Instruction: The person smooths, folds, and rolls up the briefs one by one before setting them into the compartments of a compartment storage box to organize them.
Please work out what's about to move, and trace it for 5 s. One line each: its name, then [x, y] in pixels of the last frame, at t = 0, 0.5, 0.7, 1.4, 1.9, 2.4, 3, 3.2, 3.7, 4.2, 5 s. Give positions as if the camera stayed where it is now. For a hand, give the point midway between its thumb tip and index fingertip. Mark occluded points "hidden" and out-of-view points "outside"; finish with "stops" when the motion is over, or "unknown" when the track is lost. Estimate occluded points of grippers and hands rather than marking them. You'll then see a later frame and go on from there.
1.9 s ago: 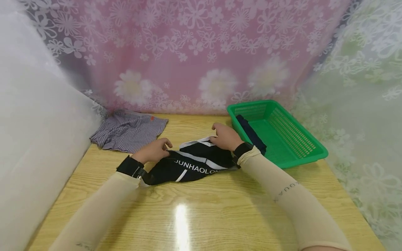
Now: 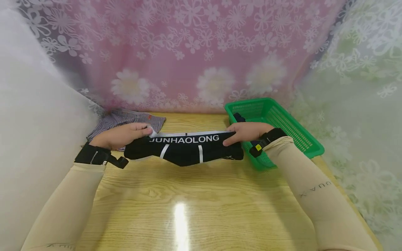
black boxer briefs with white trim: [185, 149] [188, 155] [188, 156] [189, 158] stops
left hand: [156, 129] [161, 137] [168, 145] [169, 153] [172, 135] [167, 126] [165, 124] [164, 125] [164, 127] [163, 134] [160, 141]
right hand: [223, 143] [223, 132] [216, 141] [219, 157] [215, 136] [214, 124] [212, 125] [212, 125] [209, 125] [183, 136] [154, 176]

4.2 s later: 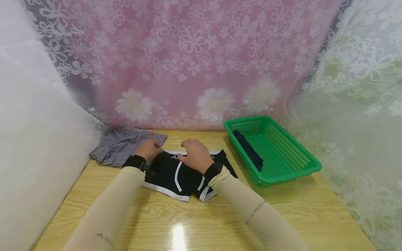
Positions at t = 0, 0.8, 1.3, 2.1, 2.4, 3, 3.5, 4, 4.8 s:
black boxer briefs with white trim: [190, 176] [191, 173] [191, 173] [191, 174] [192, 172] [195, 176] [199, 178] [204, 173] [211, 170]
left hand: [164, 149] [161, 155] [158, 159] [158, 159] [160, 155] [170, 144] [182, 135] [194, 132] [215, 133]
right hand: [184, 150] [154, 190] [155, 190] [154, 187] [157, 182] [174, 163] [192, 157] [209, 156] [230, 163]

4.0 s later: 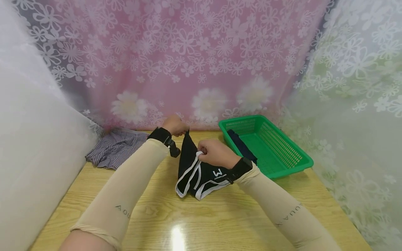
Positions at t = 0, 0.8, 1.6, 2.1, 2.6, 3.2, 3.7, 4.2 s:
black boxer briefs with white trim: [199, 172] [206, 168] [210, 172] [206, 167] [204, 168] [203, 168] [199, 176] [198, 172]
left hand: [189, 132] [209, 133] [212, 150] [210, 190] [197, 184] [193, 185] [186, 188] [184, 175]
right hand: [203, 155] [224, 162] [228, 167] [225, 179] [217, 180] [216, 183] [214, 182] [214, 178]

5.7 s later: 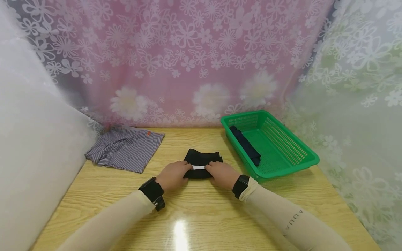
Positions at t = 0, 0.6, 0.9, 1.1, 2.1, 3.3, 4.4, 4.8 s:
black boxer briefs with white trim: [201, 165] [198, 177] [198, 177] [196, 173] [194, 173] [190, 173] [198, 162] [206, 145]
left hand: [193, 175] [193, 176] [192, 173] [189, 167] [195, 173] [193, 175] [196, 153] [185, 124]
right hand: [211, 174] [214, 177] [214, 174] [212, 169] [199, 174] [196, 177] [197, 165] [203, 143]

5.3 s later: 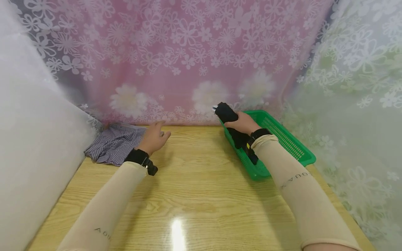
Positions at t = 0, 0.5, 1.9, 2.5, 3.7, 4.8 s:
black boxer briefs with white trim: [234, 125] [248, 138] [242, 137] stops
purple striped boxer briefs: [119, 144] [119, 144] [125, 145] [128, 144] [184, 139] [185, 168]
left hand: [171, 127] [158, 134] [137, 144] [136, 146] [180, 124] [183, 177]
right hand: [232, 119] [249, 130] [239, 115] [231, 117] [204, 124] [205, 154]

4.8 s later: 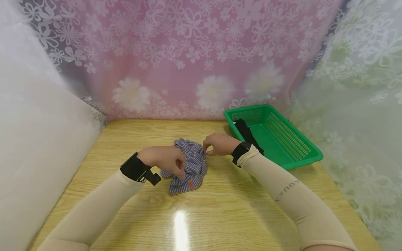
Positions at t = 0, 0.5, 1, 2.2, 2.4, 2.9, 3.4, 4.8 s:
purple striped boxer briefs: [187, 166] [185, 163] [183, 162] [189, 148] [189, 145] [189, 146] [185, 165] [185, 165]
left hand: [185, 175] [185, 190] [182, 185] [169, 136] [166, 129] [157, 138] [160, 134] [171, 142]
right hand: [208, 152] [205, 160] [204, 159] [218, 128] [220, 126] [227, 130] [224, 137] [206, 140]

